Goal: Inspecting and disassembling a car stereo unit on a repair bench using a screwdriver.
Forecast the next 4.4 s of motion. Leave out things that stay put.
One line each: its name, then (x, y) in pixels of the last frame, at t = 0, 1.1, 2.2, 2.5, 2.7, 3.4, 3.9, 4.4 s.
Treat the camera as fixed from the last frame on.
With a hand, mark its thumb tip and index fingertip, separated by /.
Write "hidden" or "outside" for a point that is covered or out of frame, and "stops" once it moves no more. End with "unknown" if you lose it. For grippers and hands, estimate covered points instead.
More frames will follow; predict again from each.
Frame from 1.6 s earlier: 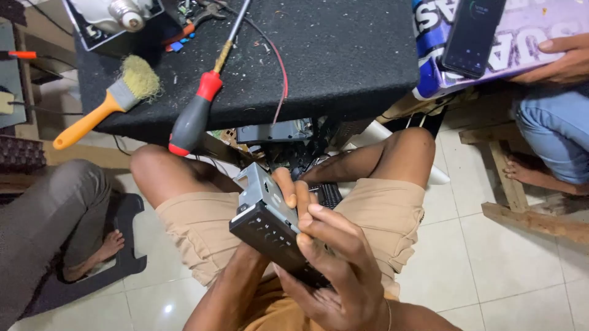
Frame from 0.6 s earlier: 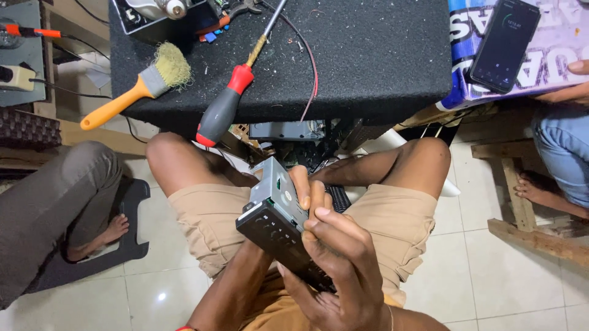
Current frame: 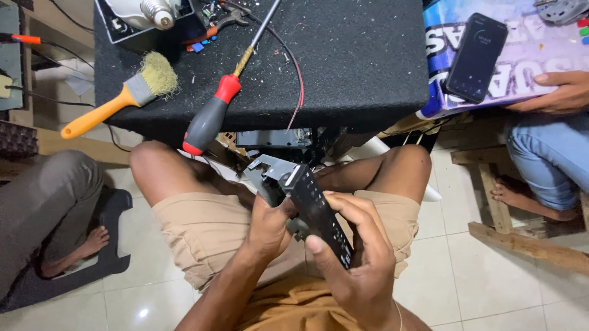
silver metal car stereo unit: (283, 188) (286, 185) (276, 230) (275, 229) (270, 226) (268, 229) (264, 232) (258, 238)
black stereo faceplate: (320, 216) (331, 181) (280, 283) (281, 281) (286, 291) (283, 274) (279, 278) (279, 292)
left hand: (298, 197)/(298, 177) (305, 184)/(304, 173) (247, 225)/(288, 225) (252, 228)/(287, 224) (248, 217)/(280, 219) (244, 216)/(285, 222) (247, 224)/(282, 227) (216, 246)/(275, 236)
right hand: (314, 238)/(326, 200) (326, 213)/(334, 176) (317, 263)/(310, 256) (315, 262)/(313, 256) (318, 273)/(313, 264) (317, 261)/(313, 250) (302, 262)/(308, 255) (316, 270)/(298, 258)

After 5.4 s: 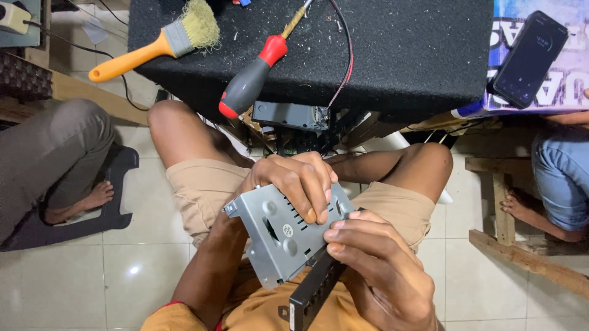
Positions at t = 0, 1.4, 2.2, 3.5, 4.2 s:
silver metal car stereo unit: (290, 228) (285, 221) (282, 219) (292, 214) (297, 168)
black stereo faceplate: (319, 285) (323, 269) (313, 269) (325, 253) (332, 201)
left hand: (280, 213)/(310, 227) (262, 197)/(306, 210) (274, 202)/(301, 212) (295, 199)/(313, 205) (303, 163)/(297, 137)
right hand: (331, 255)/(331, 244) (348, 242)/(334, 230) (336, 239)/(332, 230) (341, 229)/(347, 225) (317, 215)/(352, 194)

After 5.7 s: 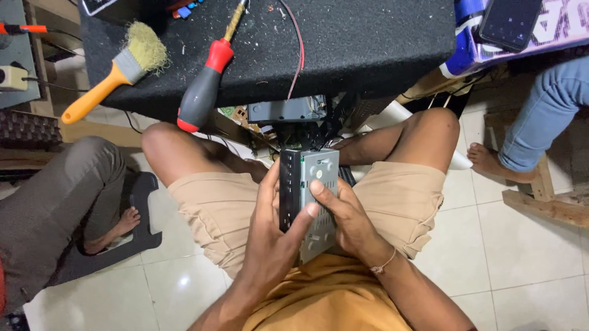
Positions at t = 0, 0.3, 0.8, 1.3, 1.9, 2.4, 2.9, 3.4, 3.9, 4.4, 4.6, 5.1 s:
silver metal car stereo unit: (315, 200) (320, 204) (322, 200) (326, 199) (326, 199) (321, 195) (324, 200) (328, 200) (330, 200) (328, 201) (328, 201) (328, 196)
black stereo faceplate: (289, 191) (295, 193) (295, 191) (299, 188) (301, 188) (295, 184) (294, 190) (300, 193) (300, 192) (299, 193) (298, 194) (300, 190)
left hand: (315, 206)/(285, 158) (308, 200)/(289, 158) (311, 203)/(289, 157) (311, 202)/(294, 155) (309, 199)/(297, 156) (312, 192)/(299, 162) (307, 191)/(297, 153) (314, 198)/(296, 159) (315, 195)/(297, 160) (318, 200)/(295, 164) (316, 199)/(295, 164) (314, 194)/(292, 153)
right hand: (312, 183)/(302, 170) (322, 182)/(306, 170) (317, 182)/(309, 169) (319, 174)/(317, 169) (320, 175)/(320, 174) (309, 176)/(312, 176) (313, 181)/(313, 178) (321, 180)/(318, 181) (325, 181)/(323, 182) (322, 180)/(322, 183) (321, 183)/(320, 184) (319, 178)/(319, 178)

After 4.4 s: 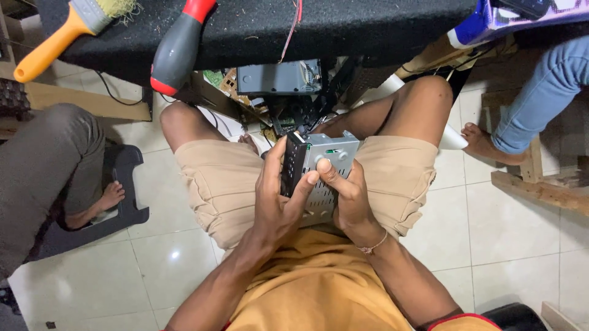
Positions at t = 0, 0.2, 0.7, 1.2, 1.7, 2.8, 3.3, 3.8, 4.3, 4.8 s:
silver metal car stereo unit: (324, 177) (323, 176) (325, 171) (329, 170) (324, 167) (336, 157) (335, 160) stops
black stereo faceplate: (293, 167) (291, 168) (295, 164) (299, 158) (297, 156) (306, 150) (305, 153) (298, 157) stops
left hand: (313, 175)/(289, 136) (311, 173)/(289, 136) (310, 168)/(286, 122) (316, 166)/(289, 118) (318, 170)/(279, 112) (306, 180)/(298, 127) (301, 197)/(293, 139) (296, 197)/(291, 145) stops
right hand: (318, 153)/(317, 157) (317, 156)/(315, 158) (315, 150)/(315, 151) (320, 150)/(319, 153) (316, 143)/(311, 150) (342, 128)/(324, 125) (331, 154)/(329, 137) (325, 187)/(320, 159) (331, 183)/(322, 155) (331, 183)/(321, 154)

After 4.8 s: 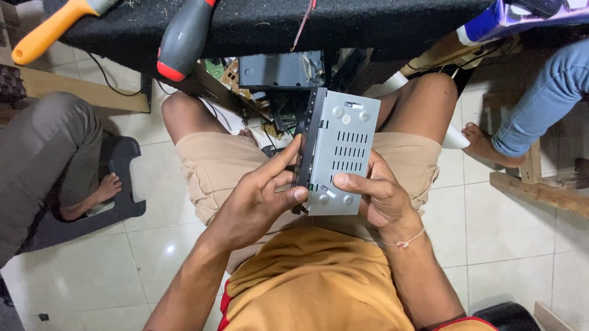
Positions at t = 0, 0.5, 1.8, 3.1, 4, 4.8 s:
silver metal car stereo unit: (340, 154) (346, 153) (340, 150) (342, 146) (344, 144) (348, 143)
left hand: (303, 189)/(298, 136) (314, 196)/(304, 138) (316, 195)/(300, 135) (320, 178)/(297, 127) (329, 186)/(296, 127) (290, 150)/(303, 114)
right hand: (339, 179)/(328, 149) (336, 176)/(333, 148) (328, 170)/(330, 146) (328, 166)/(330, 142) (327, 165)/(330, 141) (338, 162)/(338, 138)

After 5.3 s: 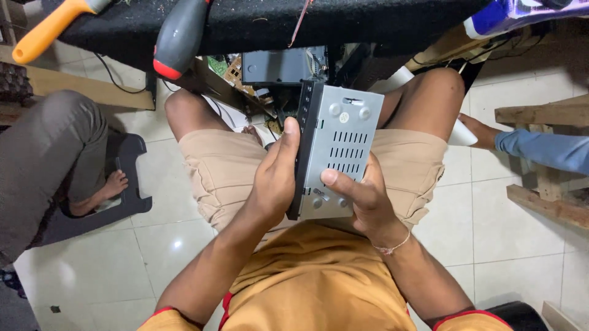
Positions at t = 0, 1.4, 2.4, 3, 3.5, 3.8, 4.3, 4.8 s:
silver metal car stereo unit: (341, 152) (328, 155) (341, 162) (343, 152) (349, 142) (359, 138) (365, 135) (368, 129)
black stereo faceplate: (306, 149) (297, 154) (304, 155) (310, 149) (320, 137) (326, 134) (333, 127) (334, 121)
left hand: (283, 132)/(318, 127) (283, 126)/(315, 151) (287, 139)/(324, 167) (294, 119)/(331, 146) (306, 169)/(294, 110) (327, 214)/(328, 136) (332, 200)/(343, 143) (336, 188)/(354, 148)
right hand: (321, 173)/(326, 148) (307, 169)/(317, 156) (314, 182)/(334, 166) (316, 163)/(330, 156) (351, 141)/(329, 136) (370, 129)/(337, 119) (374, 130)/(349, 117) (373, 126)/(356, 112)

